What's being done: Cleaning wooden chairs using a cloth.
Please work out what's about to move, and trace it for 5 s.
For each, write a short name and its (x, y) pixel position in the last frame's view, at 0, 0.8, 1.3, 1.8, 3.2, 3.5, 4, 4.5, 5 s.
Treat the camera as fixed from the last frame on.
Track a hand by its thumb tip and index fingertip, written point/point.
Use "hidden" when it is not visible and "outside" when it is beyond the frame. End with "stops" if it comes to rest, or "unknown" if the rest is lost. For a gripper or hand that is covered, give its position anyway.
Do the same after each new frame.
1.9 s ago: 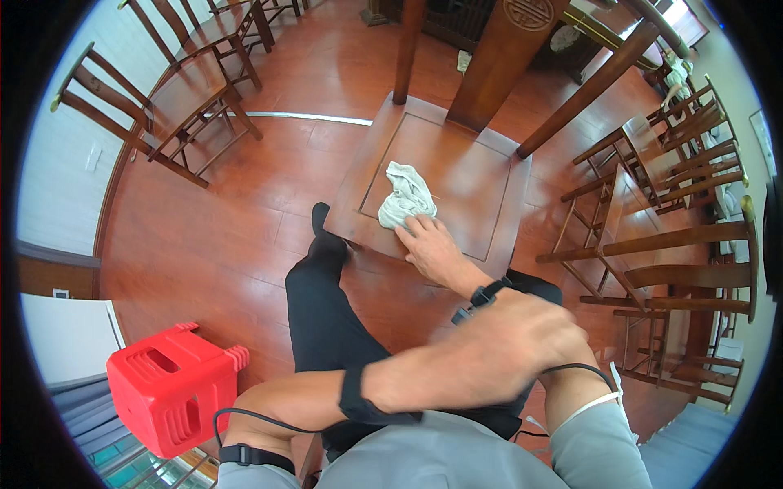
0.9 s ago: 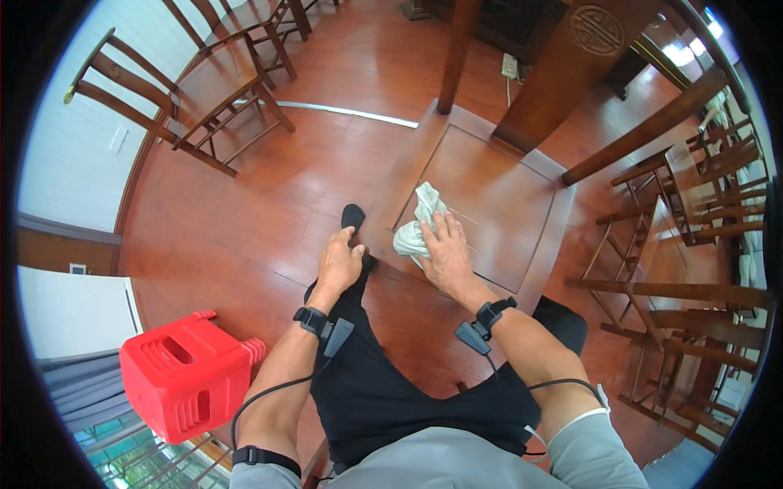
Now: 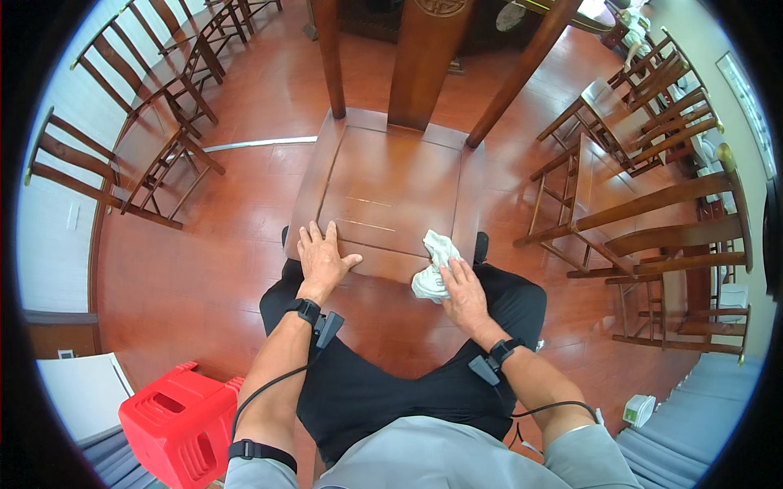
pale green cleaning cloth: (436, 267) (459, 187) (456, 245) (345, 173) (530, 57) (559, 92) (552, 143) (484, 236) (339, 266)
wooden chair with carved emblem and scratched seat: (394, 186) (394, 186) (394, 186) (394, 186) (393, 179) (390, 183) (366, 176) (375, 183) (372, 180)
left hand: (357, 260)/(328, 221) (362, 272)/(331, 223) (365, 265)/(333, 220) (371, 274)/(338, 227) (350, 267)/(354, 283) (327, 248)/(335, 264) (300, 204)/(285, 207) (337, 264)/(300, 251) (317, 262)/(321, 270)
right hand: (445, 298)/(443, 268) (457, 203)/(469, 180) (454, 265)/(467, 238) (352, 195)/(351, 167) (559, 55)/(538, 46) (586, 95)/(569, 86) (586, 149)/(571, 129) (482, 233)/(477, 233) (346, 287)/(333, 267)

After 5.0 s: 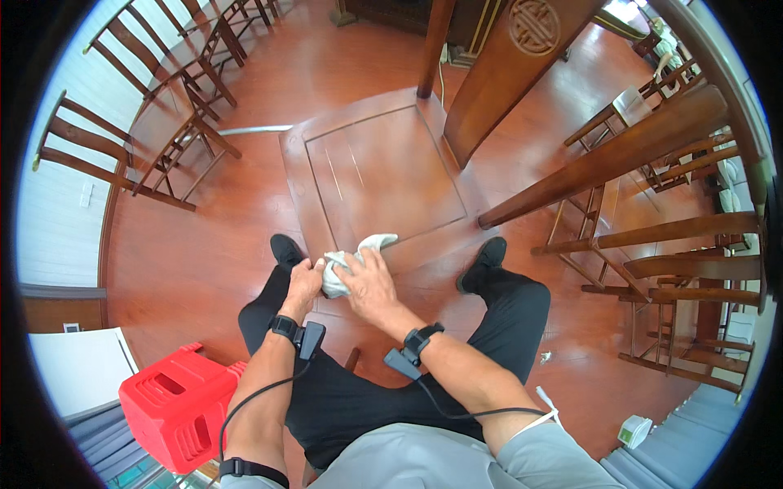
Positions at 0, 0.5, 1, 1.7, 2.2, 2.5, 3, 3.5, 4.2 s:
pale green cleaning cloth: (346, 265) (391, 243) (454, 247) (494, 215) (520, 234) (528, 193) (504, 195) (507, 175) (469, 73)
wooden chair with carved emblem and scratched seat: (385, 177) (378, 182) (384, 181) (380, 181) (385, 182) (383, 181) (383, 187) (381, 188) (358, 130)
left hand: (325, 258)/(329, 266) (320, 258)/(317, 267) (326, 258)/(324, 270) (320, 259)/(314, 273) (330, 265)/(331, 281) (338, 271)/(330, 279) (340, 274)/(336, 280) (336, 277)/(336, 287) (293, 206)/(301, 207)
right hand: (351, 288)/(339, 266) (391, 259)/(390, 239) (461, 263)/(458, 243) (504, 198)/(497, 195) (517, 229)/(518, 213) (509, 212)/(529, 179) (502, 205)/(503, 185) (507, 176)/(508, 163) (462, 62)/(464, 59)

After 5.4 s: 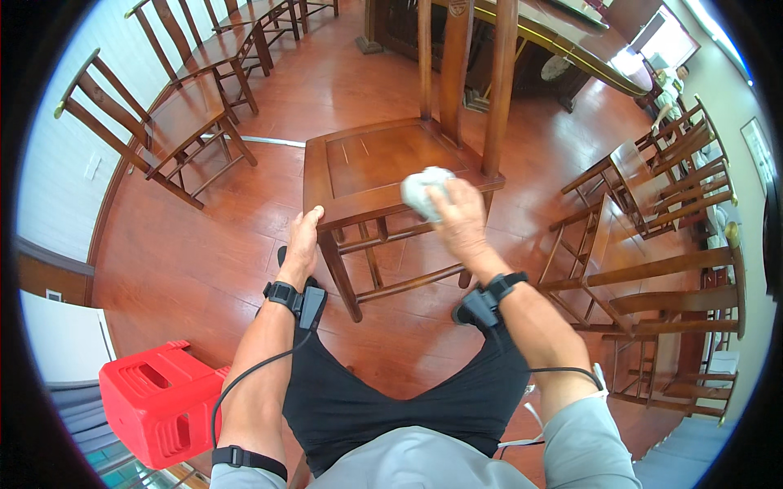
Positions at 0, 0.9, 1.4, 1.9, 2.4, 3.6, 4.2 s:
pale green cleaning cloth: (426, 191) (386, 245) (391, 239) (334, 257) (340, 263) (442, 246) (490, 229)
left hand: (319, 209)/(325, 207) (328, 208)/(335, 204) (321, 209)/(329, 207) (326, 209)/(334, 210) (324, 210)/(331, 213) (323, 221)/(329, 223) (318, 221)/(323, 221)
right hand: (438, 209)/(431, 190) (398, 258)/(390, 240) (391, 253)/(401, 223) (338, 271)/(341, 239) (352, 264)/(347, 244) (441, 246)/(444, 236) (492, 228)/(491, 221)

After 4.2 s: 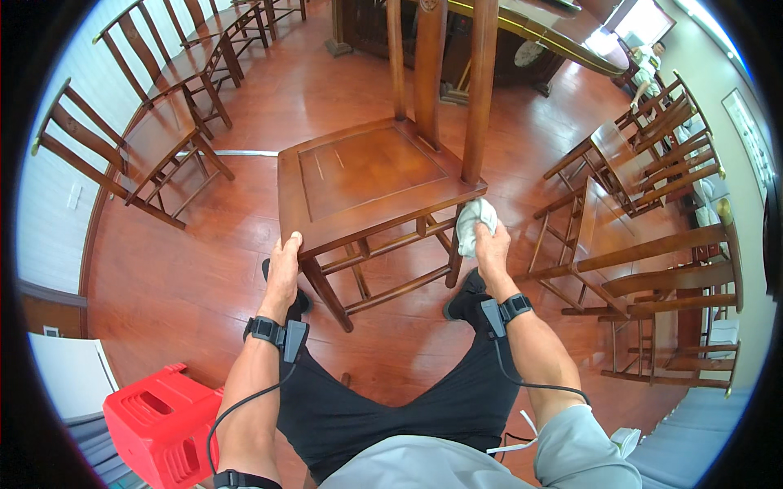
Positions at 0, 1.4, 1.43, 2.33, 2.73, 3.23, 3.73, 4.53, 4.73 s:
pale green cleaning cloth: (473, 224) (472, 205) (473, 206) (483, 175) (510, 106) (473, 177) (475, 225) (445, 268) (372, 284)
wooden chair with carved emblem and scratched seat: (371, 174) (369, 178) (370, 176) (374, 173) (373, 173) (368, 174) (378, 174) (376, 166) (385, 163)
left hand: (297, 234)/(303, 233) (288, 240)/(295, 239) (287, 241)/(295, 240) (290, 230)/(297, 230) (291, 232)/(298, 229) (291, 239)/(299, 236) (294, 237)/(302, 236) (287, 226)/(296, 227) (298, 215)/(309, 221)
right hand: (475, 222)/(474, 215) (466, 218)/(485, 198) (463, 220)/(486, 198) (496, 182)/(491, 175) (518, 111)/(507, 93) (476, 190)/(484, 164) (469, 234)/(484, 208) (438, 267)/(442, 263) (374, 296)/(371, 277)

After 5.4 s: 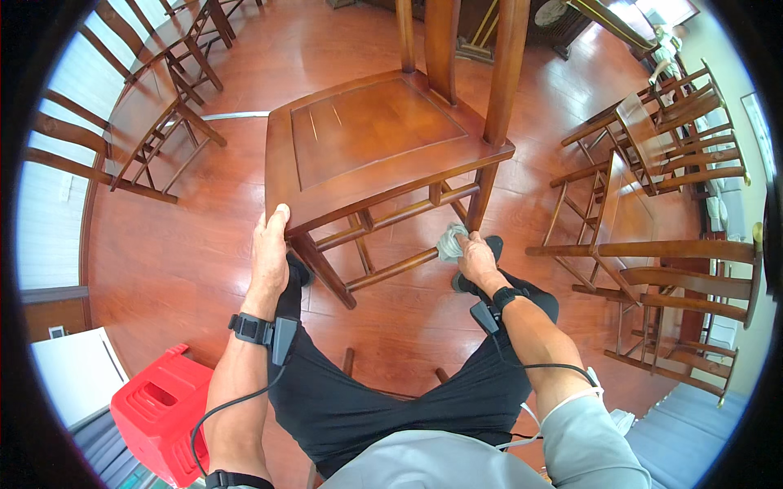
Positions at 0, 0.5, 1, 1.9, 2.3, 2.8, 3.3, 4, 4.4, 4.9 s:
pale green cleaning cloth: (451, 242) (354, 317) (445, 266) (455, 207) (341, 254) (320, 253) (354, 283) (352, 285) (352, 321) (322, 288)
wooden chair with carved emblem and scratched seat: (377, 130) (377, 131) (380, 131) (373, 128) (367, 130) (368, 133) (368, 129) (361, 129) (357, 134) (365, 128)
right hand: (464, 256)/(459, 235) (359, 319)/(358, 304) (442, 265)/(444, 254) (453, 207)/(452, 192) (333, 261)/(334, 239) (320, 263)/(320, 236) (358, 283)/(353, 275) (353, 292)/(346, 277) (351, 324)/(346, 309) (322, 287)/(317, 274)

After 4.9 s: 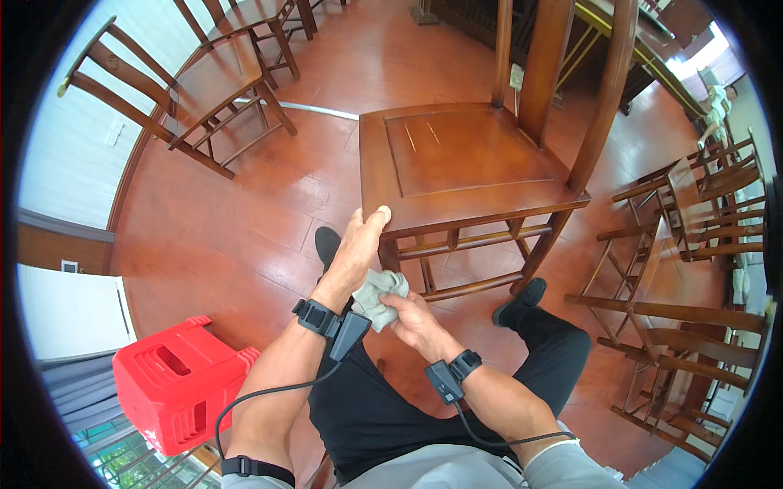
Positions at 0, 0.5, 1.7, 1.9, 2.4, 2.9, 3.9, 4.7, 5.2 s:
pale green cleaning cloth: (380, 296) (474, 252) (392, 207) (392, 204) (400, 199) (402, 193) (398, 205) (363, 261) (415, 220)
left hand: (382, 211)/(369, 212) (389, 206)/(380, 213) (382, 223)/(359, 202) (385, 223)/(360, 203) (420, 243)/(386, 173) (416, 224)/(385, 184) (393, 216)/(385, 200) (369, 271)/(368, 251) (395, 233)/(397, 197)
right hand: (381, 295)/(378, 282) (485, 258)/(488, 225) (399, 213)/(400, 186) (400, 211)/(405, 186) (402, 206)/(405, 178) (398, 213)/(405, 175) (474, 242)/(473, 194) (482, 230)/(469, 199) (479, 225)/(468, 196)

